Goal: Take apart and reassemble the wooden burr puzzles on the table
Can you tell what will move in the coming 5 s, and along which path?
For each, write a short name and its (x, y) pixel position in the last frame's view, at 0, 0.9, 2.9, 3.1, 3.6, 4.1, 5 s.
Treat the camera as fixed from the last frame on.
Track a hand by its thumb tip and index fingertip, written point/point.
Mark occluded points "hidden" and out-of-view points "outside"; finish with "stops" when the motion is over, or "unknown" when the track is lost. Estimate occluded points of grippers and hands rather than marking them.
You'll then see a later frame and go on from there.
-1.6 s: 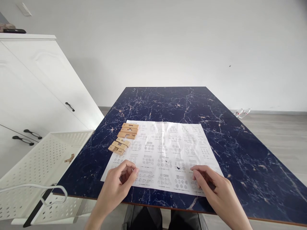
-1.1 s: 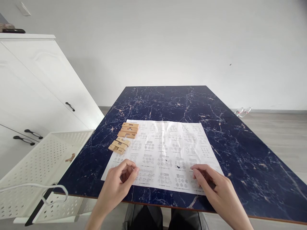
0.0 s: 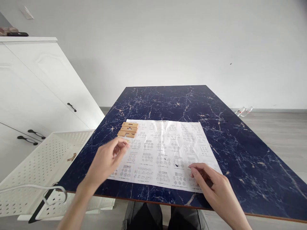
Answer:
flat reddish wooden puzzle piece: (126, 134) (128, 134) hidden (130, 130) (131, 130) stops
left hand: (130, 147)/(128, 148) (124, 137)/(131, 125) unknown

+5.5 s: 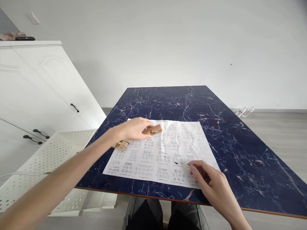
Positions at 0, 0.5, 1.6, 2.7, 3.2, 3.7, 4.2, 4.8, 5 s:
flat wooden puzzle piece with oval slot: (153, 128) (177, 145) (176, 144) (169, 131) (166, 131) (160, 124) (159, 123) (160, 124) (161, 125)
flat wooden puzzle piece with side notch: (153, 130) (177, 148) (176, 149) (176, 149) (173, 151) (165, 130) (167, 128) (167, 129) (168, 130)
flat reddish wooden puzzle piece: (153, 132) (177, 152) (173, 154) stops
left hand: (151, 137)/(148, 134) (174, 153)/(174, 149) (172, 144)/(174, 143) (166, 133)/(167, 132) (165, 134)/(167, 132) (161, 129)/(163, 126) (161, 130)/(163, 121) (160, 133)/(161, 121) (161, 134)/(163, 121)
right hand: (191, 168)/(189, 169) (192, 166)/(189, 168) (192, 166)/(189, 168) (190, 165)/(188, 164) (179, 162)/(181, 162) (170, 133)/(175, 141) (170, 130)/(171, 137) (170, 131)/(170, 138) (170, 132)/(172, 140)

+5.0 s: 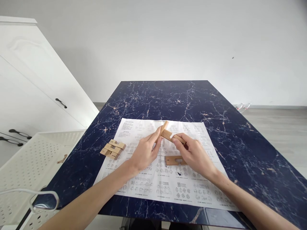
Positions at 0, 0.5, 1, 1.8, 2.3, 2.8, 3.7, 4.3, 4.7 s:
flat wooden puzzle piece with oval slot: (162, 129) (163, 128) (165, 129) (168, 132) (169, 132) (162, 128) (162, 132) (160, 133) (159, 138)
flat wooden puzzle piece with side notch: (171, 137) (171, 136) (170, 138) (169, 136) (168, 136) (165, 135) (158, 141) (159, 147) (159, 149)
flat reddish wooden puzzle piece: (176, 160) (176, 160) (176, 160) (176, 160) (176, 160) (173, 159) (173, 130) (163, 139) (162, 141)
left hand: (162, 140)/(164, 124) (163, 140)/(165, 123) (163, 141)/(166, 123) (165, 144)/(169, 125) (166, 144)/(171, 126) (160, 135)/(162, 121) (157, 129)/(165, 129) (158, 131)/(164, 131) (163, 134)/(165, 141)
right hand: (173, 139)/(175, 147) (172, 140)/(171, 144) (172, 141)/(172, 146) (170, 141)/(168, 144) (170, 141)/(168, 144) (168, 157)/(171, 149) (180, 131)/(174, 134) (170, 140)/(167, 144) (170, 143)/(168, 149)

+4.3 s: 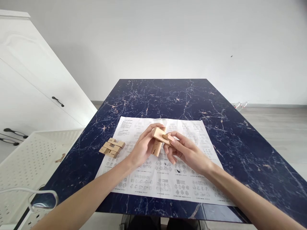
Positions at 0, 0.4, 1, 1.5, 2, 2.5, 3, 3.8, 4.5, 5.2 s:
flat wooden puzzle piece with oval slot: (160, 132) (158, 136) (154, 141) (154, 147) (162, 134) (207, 118) (210, 122) stops
flat wooden puzzle piece with side notch: (158, 145) (158, 147) (158, 147) (160, 149) (169, 138) (205, 117) (210, 122) stops
flat reddish wooden puzzle piece: (163, 137) (161, 139) (160, 144) (164, 149) (170, 141) (207, 120) (210, 123) stops
notched light wooden bar: (108, 151) (108, 151) (108, 151) (108, 151) (108, 151) (108, 151) (108, 151) (109, 153) (159, 148) (155, 130)
notched light wooden bar: (117, 142) (117, 142) (117, 142) (117, 142) (117, 142) (117, 142) (117, 142) (117, 144) (170, 146) (175, 137)
light wooden key bar with rounded notch: (112, 147) (112, 147) (112, 147) (112, 147) (112, 147) (112, 147) (112, 147) (113, 149) (165, 146) (165, 146)
left hand: (157, 129)/(164, 129) (162, 133)/(164, 139) (159, 128)/(166, 136) (162, 131)/(169, 141) (156, 123)/(166, 128) (152, 124)/(157, 126) (161, 131)/(165, 135) (123, 147)/(111, 134) (173, 160)/(170, 131) (161, 142)/(159, 121)
right hand: (169, 138)/(166, 142) (169, 140)/(167, 147) (167, 142)/(165, 148) (166, 144)/(163, 150) (174, 137)/(177, 155) (203, 117)/(201, 121) (175, 128)/(177, 137) (170, 137)/(172, 144) (175, 132)/(175, 138) (169, 146)/(172, 133)

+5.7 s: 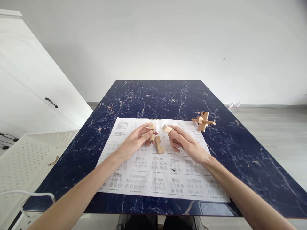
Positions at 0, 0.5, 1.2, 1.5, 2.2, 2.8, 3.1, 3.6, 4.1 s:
notched light wooden bar: (152, 133) (159, 132) (162, 137) (162, 141) (163, 145) (163, 148) (163, 147) (149, 128) (149, 129)
notched light wooden bar: (168, 130) (159, 137) (161, 144) (161, 142) (160, 143) (159, 143) (159, 143) (147, 126) (148, 126)
light wooden key bar with rounded notch: (159, 145) (159, 145) (159, 145) (159, 145) (159, 145) (159, 145) (159, 145) (159, 145) (167, 137)
left hand: (153, 132)/(154, 124) (163, 144)/(161, 128) (167, 152)/(164, 132) (165, 145)/(165, 135) (168, 152)/(165, 138) (171, 162)/(166, 138) (171, 162)/(166, 138) (156, 134)/(152, 124) (158, 137)/(153, 123)
right hand: (172, 130)/(168, 137) (166, 136)/(166, 143) (167, 134)/(171, 152) (167, 133)/(171, 152) (165, 136)/(174, 154) (165, 135)/(175, 155) (165, 135)/(177, 155) (158, 153)/(160, 134) (167, 142)/(162, 133)

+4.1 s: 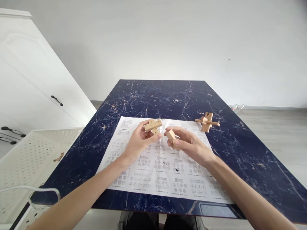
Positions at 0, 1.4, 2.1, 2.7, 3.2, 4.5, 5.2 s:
notched light wooden bar: (154, 128) (157, 131) (162, 140) (164, 142) (165, 142) (214, 143) (214, 143)
notched light wooden bar: (153, 125) (155, 128) (159, 136) (160, 139) (160, 140) (215, 143) (215, 143)
light wooden key bar with rounded notch: (172, 136) (169, 132) (168, 138) (168, 140) (166, 140) (215, 146) (215, 146)
left hand: (162, 136)/(157, 122) (166, 140)/(158, 124) (169, 150)/(165, 130) (170, 153)/(168, 132) (171, 156)/(171, 132) (162, 137)/(160, 133) (161, 135)/(158, 141)
right hand: (172, 142)/(166, 132) (172, 134)/(169, 131) (171, 142)/(167, 138) (169, 145)/(165, 141) (170, 140)/(171, 144) (207, 150)/(202, 150) (170, 132)/(172, 139)

